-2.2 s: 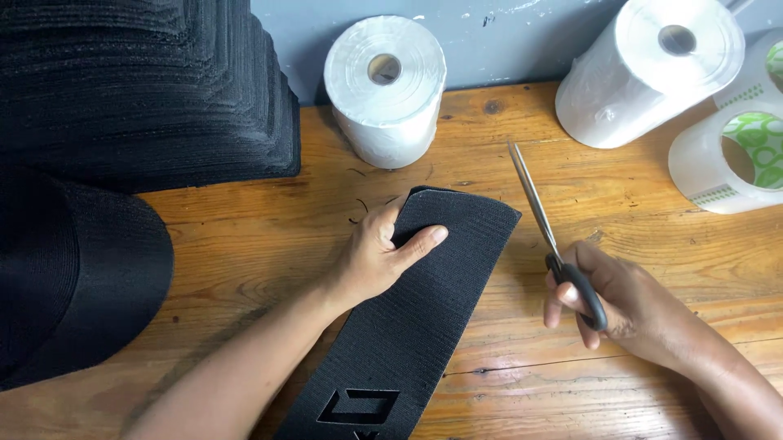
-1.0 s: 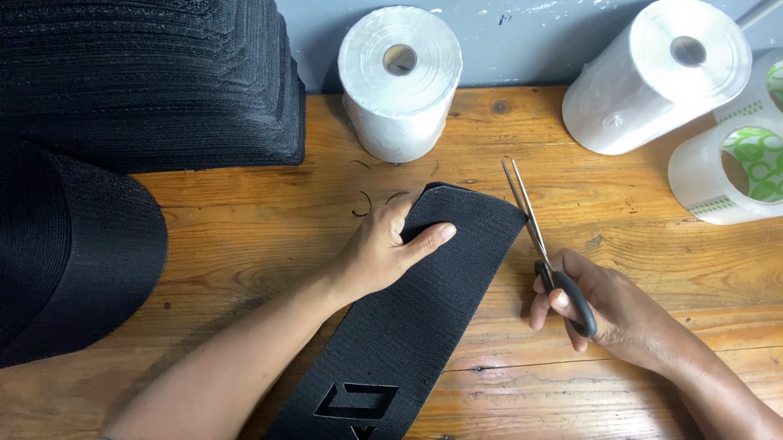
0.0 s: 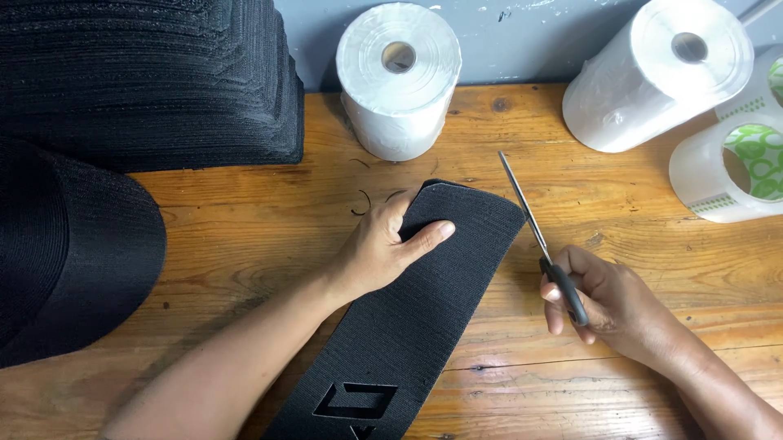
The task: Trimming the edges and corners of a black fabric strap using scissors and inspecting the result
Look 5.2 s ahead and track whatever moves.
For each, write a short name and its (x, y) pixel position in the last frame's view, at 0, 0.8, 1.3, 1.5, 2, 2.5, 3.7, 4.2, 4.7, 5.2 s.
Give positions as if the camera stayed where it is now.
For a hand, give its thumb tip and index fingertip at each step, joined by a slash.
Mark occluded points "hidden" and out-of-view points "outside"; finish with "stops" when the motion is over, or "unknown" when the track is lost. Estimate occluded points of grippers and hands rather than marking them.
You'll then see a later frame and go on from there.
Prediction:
right hand: (551, 292)/(556, 295) (552, 292)/(541, 296) (549, 290)/(542, 296) (545, 289)/(545, 297) (547, 293)/(557, 298) (546, 293)/(553, 298) (553, 293)/(539, 295) (550, 296)/(542, 296) (547, 291)/(544, 296) (547, 290)/(548, 296)

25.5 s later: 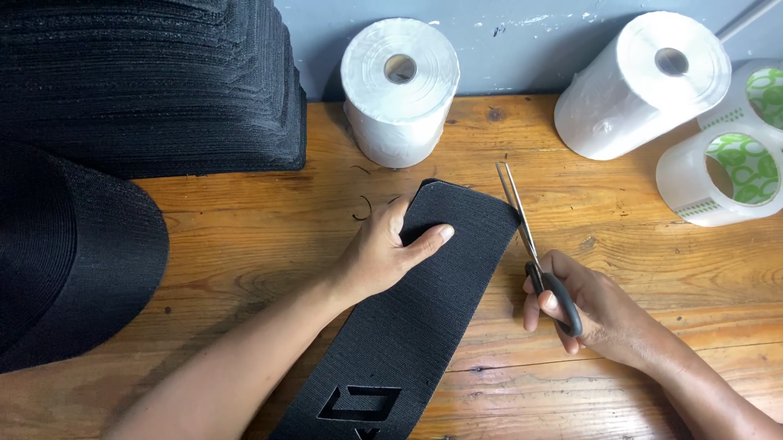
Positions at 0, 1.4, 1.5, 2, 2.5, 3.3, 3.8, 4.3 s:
black fabric strap with logo: (409, 314) (408, 314) (407, 314) (405, 314) (407, 315) (406, 316) (406, 316) (398, 328)
black-handled scissors: (536, 260) (535, 259) (535, 258) (536, 259) (537, 258) (543, 259) (566, 219) (558, 200)
left hand: (447, 228)/(446, 215) (447, 230)/(442, 217) (447, 229)/(446, 212) (446, 228)/(441, 217) (448, 229)/(446, 216) (449, 233)/(450, 215) (452, 233)/(453, 215) (457, 241)/(459, 219)
right hand: (538, 291)/(530, 296) (535, 290)/(531, 294) (533, 289)/(531, 294) (531, 293)/(540, 298) (532, 293)/(550, 297) (546, 296)/(558, 299) (565, 250)/(567, 239) (571, 239)/(575, 211)

